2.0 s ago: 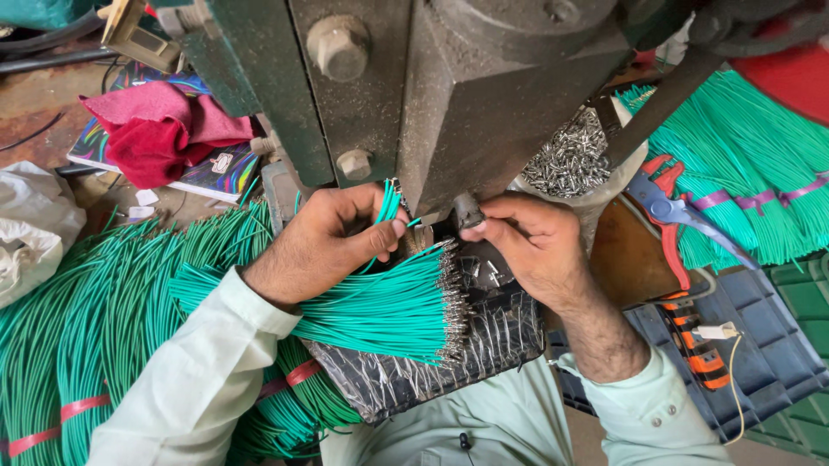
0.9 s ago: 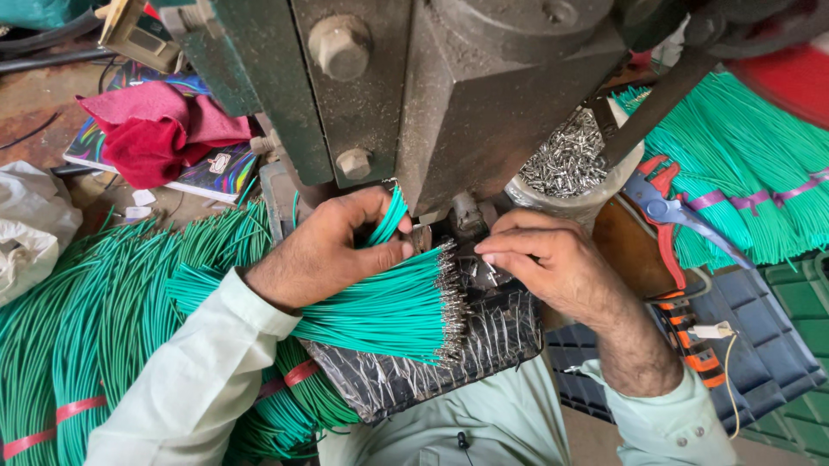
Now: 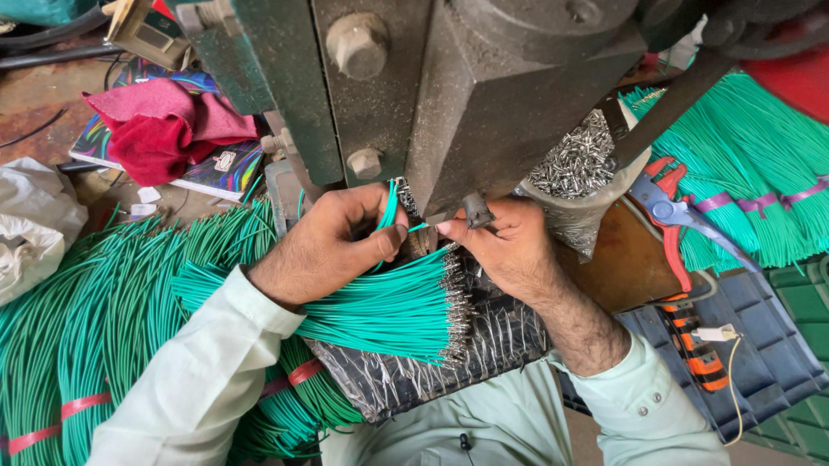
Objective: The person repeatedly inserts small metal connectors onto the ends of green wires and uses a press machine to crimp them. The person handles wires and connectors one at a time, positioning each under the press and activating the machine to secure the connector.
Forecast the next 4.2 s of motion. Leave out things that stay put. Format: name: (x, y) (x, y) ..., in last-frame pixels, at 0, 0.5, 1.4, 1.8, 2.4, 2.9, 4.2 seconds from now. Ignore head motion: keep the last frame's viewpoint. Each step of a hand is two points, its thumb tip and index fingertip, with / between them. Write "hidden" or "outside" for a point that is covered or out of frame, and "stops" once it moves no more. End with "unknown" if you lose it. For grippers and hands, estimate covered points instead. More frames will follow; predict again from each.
left hand: (399, 241)/(402, 235) (402, 243)/(403, 240) (404, 228)/(405, 234) (405, 230)/(401, 240) (408, 226)/(407, 231) (403, 234)/(402, 237) (402, 231)/(405, 229)
right hand: (448, 230)/(457, 230) (453, 244)/(451, 238) (459, 223)/(456, 221) (454, 222)/(453, 219) (478, 275)/(482, 260) (457, 224)/(454, 216) (476, 223)/(464, 216)

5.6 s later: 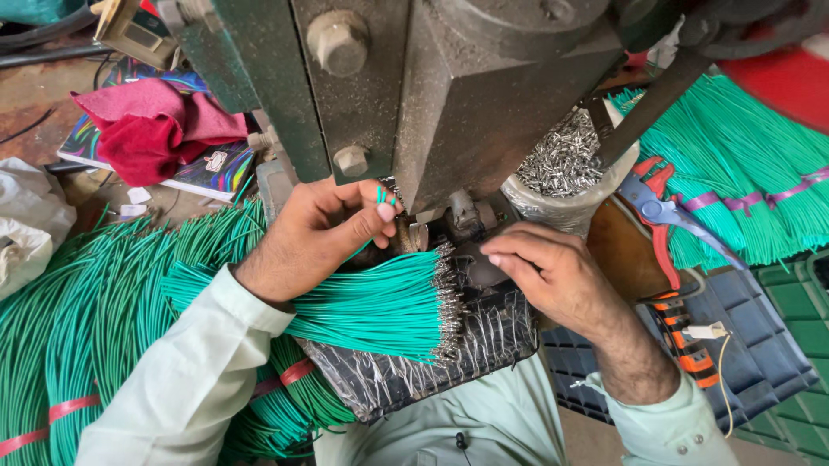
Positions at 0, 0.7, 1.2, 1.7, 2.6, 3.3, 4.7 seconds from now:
small bunch of green wires: (385, 198) (389, 204) (389, 207) (405, 232) (399, 231) (401, 211) (393, 211)
left hand: (391, 213)/(395, 223) (395, 225)/(399, 232) (396, 232)/(399, 234) (402, 261)/(411, 243) (400, 245)/(409, 247) (397, 229)/(399, 225) (396, 228)/(399, 234)
right hand: (498, 260)/(492, 249) (437, 225)/(446, 229) (441, 241)/(437, 229) (559, 165)/(553, 156) (512, 247)/(502, 232) (513, 255)/(509, 243) (444, 225)/(447, 226)

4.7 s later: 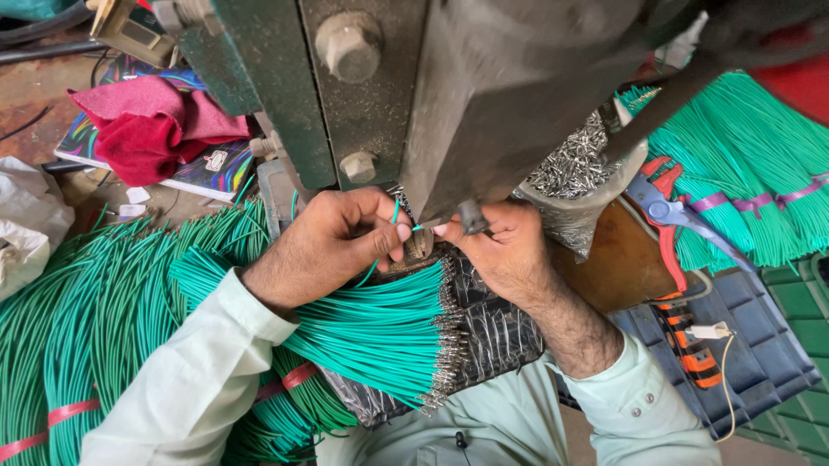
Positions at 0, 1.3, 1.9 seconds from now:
small bunch of green wires: (395, 215) (411, 226) (394, 231)
right hand: (446, 229)/(449, 231) (461, 226)/(460, 218) (447, 223)/(451, 223)

